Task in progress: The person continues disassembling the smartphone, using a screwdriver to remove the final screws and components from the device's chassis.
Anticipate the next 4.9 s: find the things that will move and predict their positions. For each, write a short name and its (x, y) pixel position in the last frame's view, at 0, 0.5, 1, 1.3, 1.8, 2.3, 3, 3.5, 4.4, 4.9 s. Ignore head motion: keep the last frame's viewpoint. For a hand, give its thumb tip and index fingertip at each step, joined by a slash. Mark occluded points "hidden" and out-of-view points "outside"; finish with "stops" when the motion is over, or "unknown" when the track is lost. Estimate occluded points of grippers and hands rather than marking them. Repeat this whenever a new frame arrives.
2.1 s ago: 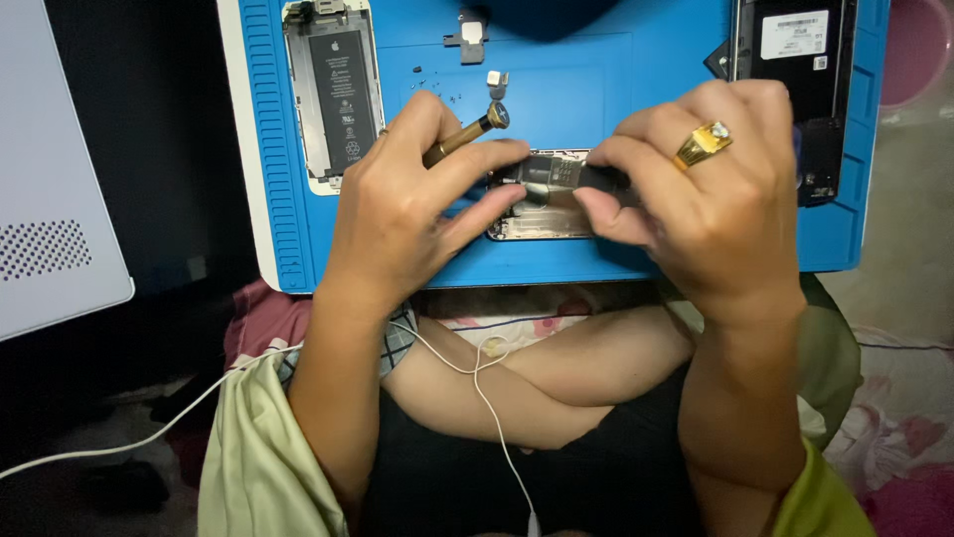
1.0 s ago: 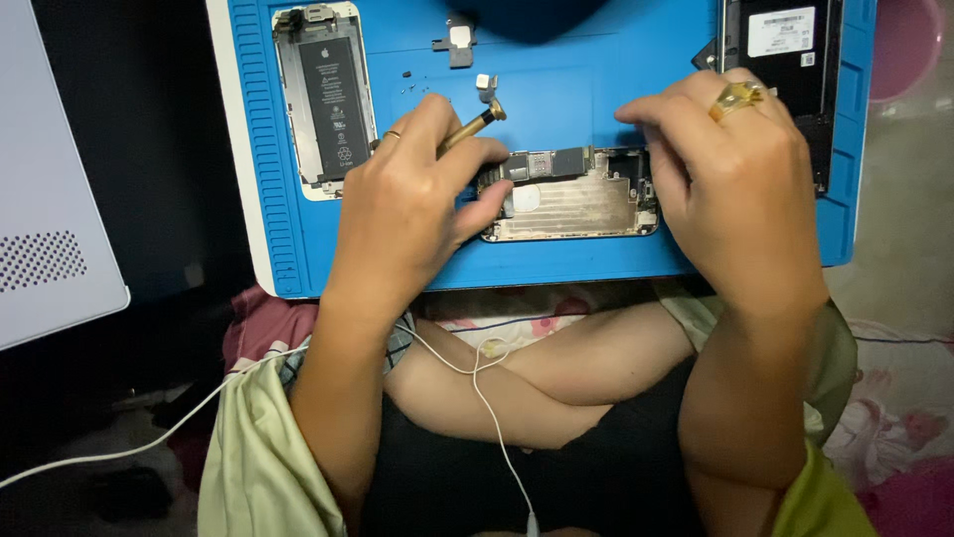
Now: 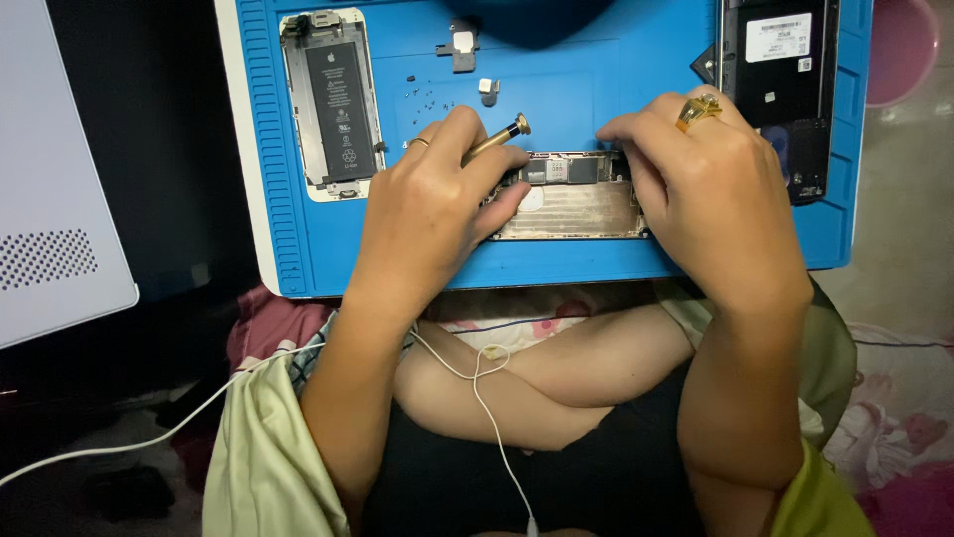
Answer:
gold precision screwdriver: (480, 148) (450, 138) (462, 164) (451, 143) (445, 136) (446, 134) (445, 130) (441, 129) (436, 130) (435, 114)
narrow dark logic board: (553, 172) (554, 171) (554, 170) (550, 169) (545, 169) (545, 165) (546, 164) (546, 164) (547, 167) (571, 145)
left hand: (519, 183)/(512, 159) (478, 167)/(479, 163) (491, 215)/(480, 202) (476, 170)/(483, 163) (466, 163)/(480, 157) (466, 160)/(477, 154) (465, 161)/(478, 152) (462, 158)/(473, 153) (456, 160)/(470, 154) (489, 162)/(480, 121)
right hand: (636, 140)/(612, 132) (578, 182)/(598, 145) (586, 183)/(594, 154) (562, 182)/(560, 162) (542, 194)/(548, 177) (518, 219)/(509, 210) (520, 210)/(513, 210) (514, 213)/(516, 209) (547, 263)/(547, 140) (551, 224)/(565, 105)

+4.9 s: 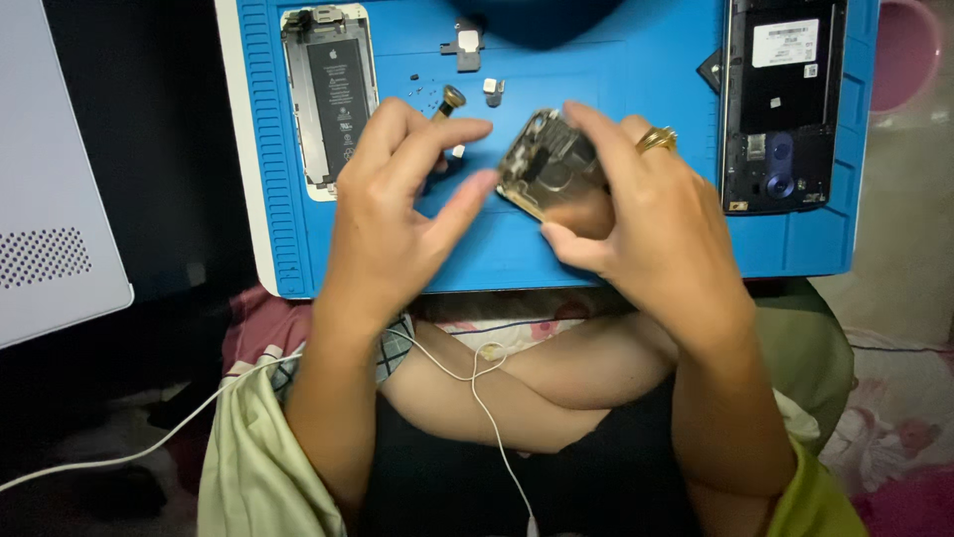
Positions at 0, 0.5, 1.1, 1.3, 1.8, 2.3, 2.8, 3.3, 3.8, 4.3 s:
gold precision screwdriver: (438, 119) (458, 166) (450, 172) (448, 175) (487, 151) (489, 145) (489, 146) (488, 145) (483, 140) (410, 113)
open metal phone chassis: (574, 186) (548, 207) (531, 220) (525, 222) (537, 240) (537, 244) (534, 249) (536, 249) (542, 235) (568, 184)
narrow dark logic board: (574, 152) (583, 178) (561, 201) (557, 203) (575, 217) (572, 222) (565, 232) (567, 233) (578, 207) (576, 145)
left hand: (492, 168)/(484, 127) (509, 174)/(499, 174) (491, 166)/(487, 182) (491, 173)/(483, 180) (508, 185)/(516, 183) (506, 184)/(518, 191) (502, 193)/(514, 199) (507, 195)/(519, 191) (506, 185)/(513, 179) (432, 147)/(460, 120)
right hand: (552, 230)/(568, 111) (548, 196)/(542, 171) (531, 215)/(533, 200) (527, 218)/(534, 205) (541, 193)/(576, 225) (534, 197)/(567, 216) (519, 209)/(558, 219) (515, 216)/(557, 209) (540, 200)/(566, 202) (561, 241)/(586, 98)

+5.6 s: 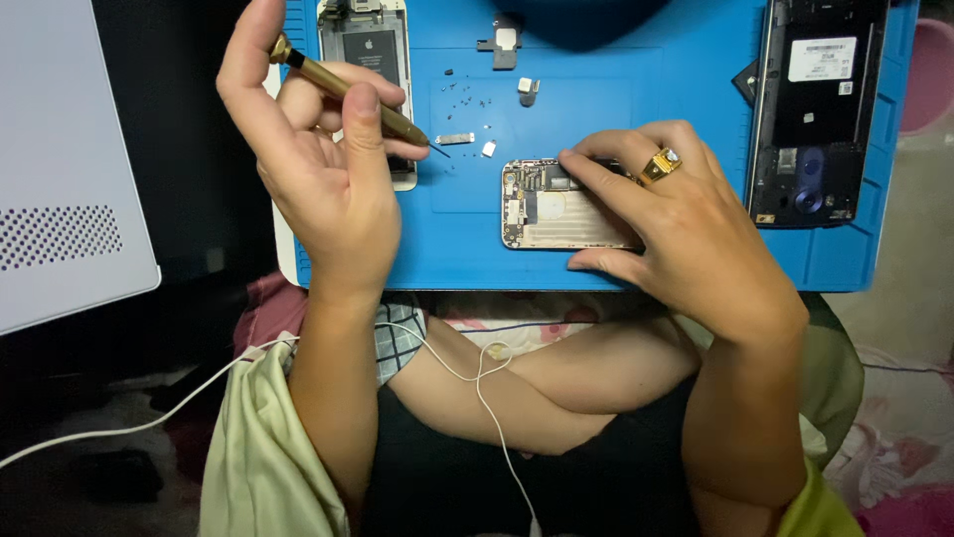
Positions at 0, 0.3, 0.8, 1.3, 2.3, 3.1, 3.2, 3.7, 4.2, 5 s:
gold precision screwdriver: (355, 98) (358, 103) (399, 102) (484, 58) (464, 132) (470, 147) stops
small camera module: (528, 91) (528, 91) (528, 91) (533, 92) (519, 170) (524, 179) stops
left hand: (353, 81)/(269, 12) (357, 84)/(271, 12) (452, 123)/(468, 113) (529, 91)/(522, 70) (510, 169)/(496, 159) (516, 180)/(497, 172) (515, 182)/(494, 177) (521, 182)/(503, 177) stops
right hand: (573, 273)/(565, 155) (576, 261)/(563, 164) (594, 244)/(580, 168) (571, 195)/(585, 140) (559, 190)/(560, 154) (547, 197)/(542, 172) (548, 198)/(544, 167) (544, 201)/(539, 167) (545, 198)/(535, 172) (547, 198)/(536, 180)

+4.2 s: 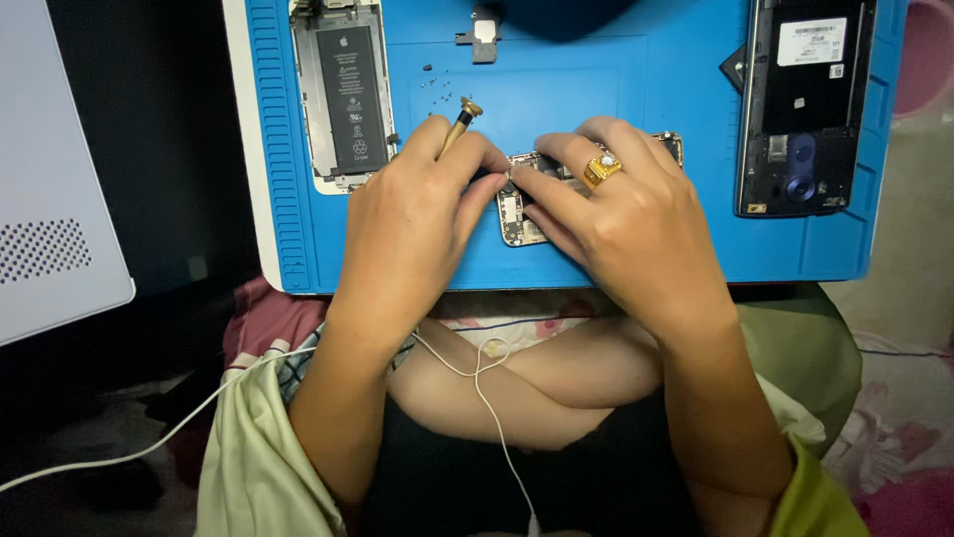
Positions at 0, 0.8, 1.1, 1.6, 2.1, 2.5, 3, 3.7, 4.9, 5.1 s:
gold precision screwdriver: (452, 139) (448, 139) (450, 138) (453, 136) (454, 137) (398, 111) (420, 111) (430, 127) (443, 131) (435, 129)
small silver metal bracket: (469, 143) (469, 143) (469, 143) (469, 143) (469, 143) (469, 143) hidden hidden (506, 171) (507, 176)
left hand: (505, 177)/(488, 171) (501, 175)/(488, 171) (500, 177)/(486, 171) (503, 170)/(486, 170) (502, 170)/(487, 170) (456, 135)/(456, 128) (477, 152)/(460, 139) (482, 152)/(473, 152) (500, 167)/(483, 167) (486, 162)/(492, 150)

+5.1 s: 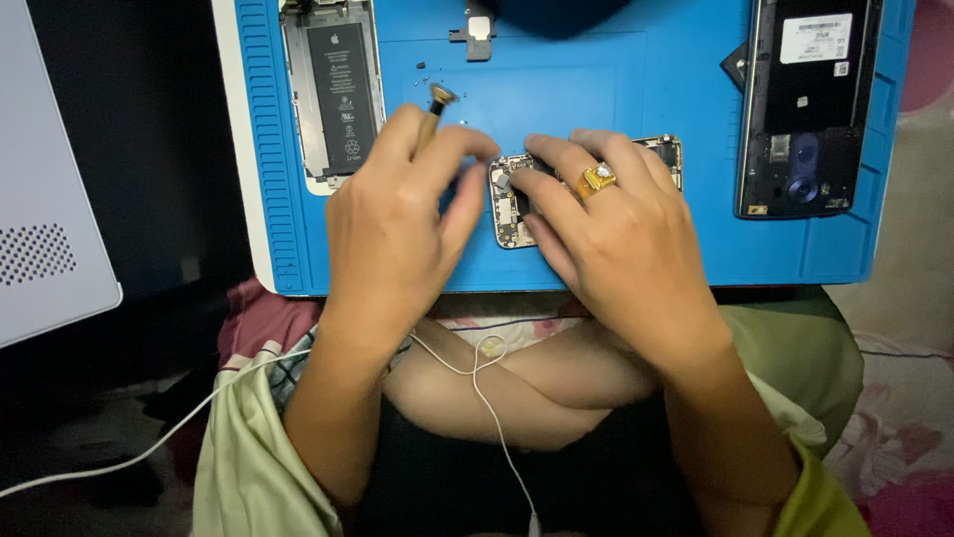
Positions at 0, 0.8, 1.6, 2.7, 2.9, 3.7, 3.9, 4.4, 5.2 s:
gold precision screwdriver: (426, 131) (450, 143) (417, 128) (438, 137) (430, 131) (350, 102) (365, 107) (381, 117) (421, 137)
left hand: (479, 165)/(485, 153) (507, 183)/(483, 173) (466, 161)/(476, 153) (499, 177)/(480, 172) (483, 157)/(480, 159) (363, 84)/(284, 18) (382, 91)/(316, 23) (395, 100)/(315, 24) (447, 119)/(371, 45)
right hand: (532, 209)/(523, 177) (533, 205)/(530, 185) (522, 202)/(500, 184) (538, 204)/(521, 184) (538, 200)/(513, 178) (522, 204)/(501, 178) (522, 205)/(500, 183) (498, 192)/(496, 177) (490, 190)/(496, 183)

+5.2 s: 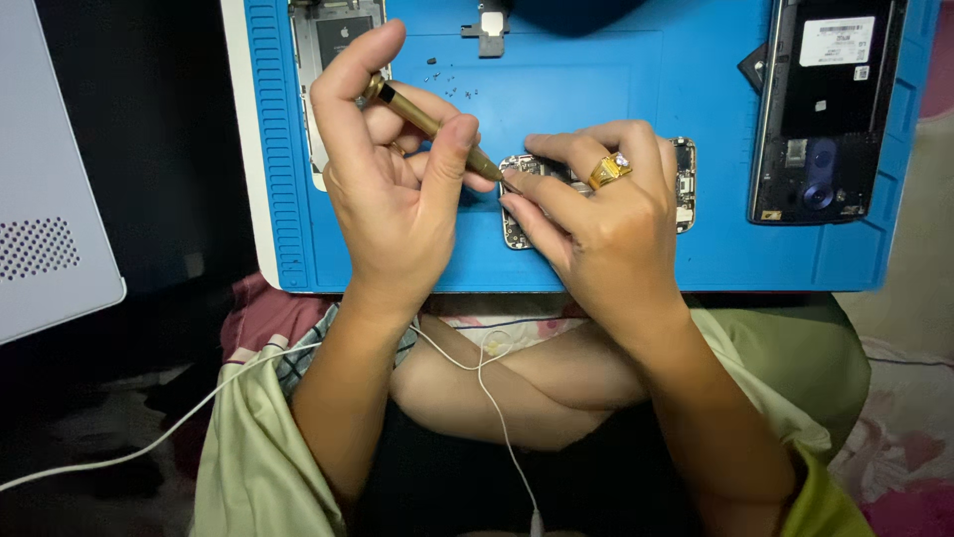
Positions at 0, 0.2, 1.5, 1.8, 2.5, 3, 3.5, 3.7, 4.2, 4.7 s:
gold precision screwdriver: (437, 134) (437, 134) (445, 141) (445, 144) (443, 141) (456, 138) (487, 150) (489, 151) (497, 153) (504, 154)
left hand: (463, 116)/(388, 39) (464, 115)/(391, 37) (459, 125)/(409, 45) (459, 131)/(407, 44) (475, 141)/(434, 77) (488, 137)/(458, 81) (518, 138)/(520, 83) (520, 138)/(525, 91) (506, 139)/(535, 103) (522, 145)/(530, 104)
right hand: (503, 189)/(509, 182) (505, 184)/(511, 185) (504, 186)/(511, 180) (492, 202)/(511, 179) (506, 241)/(508, 177) stops

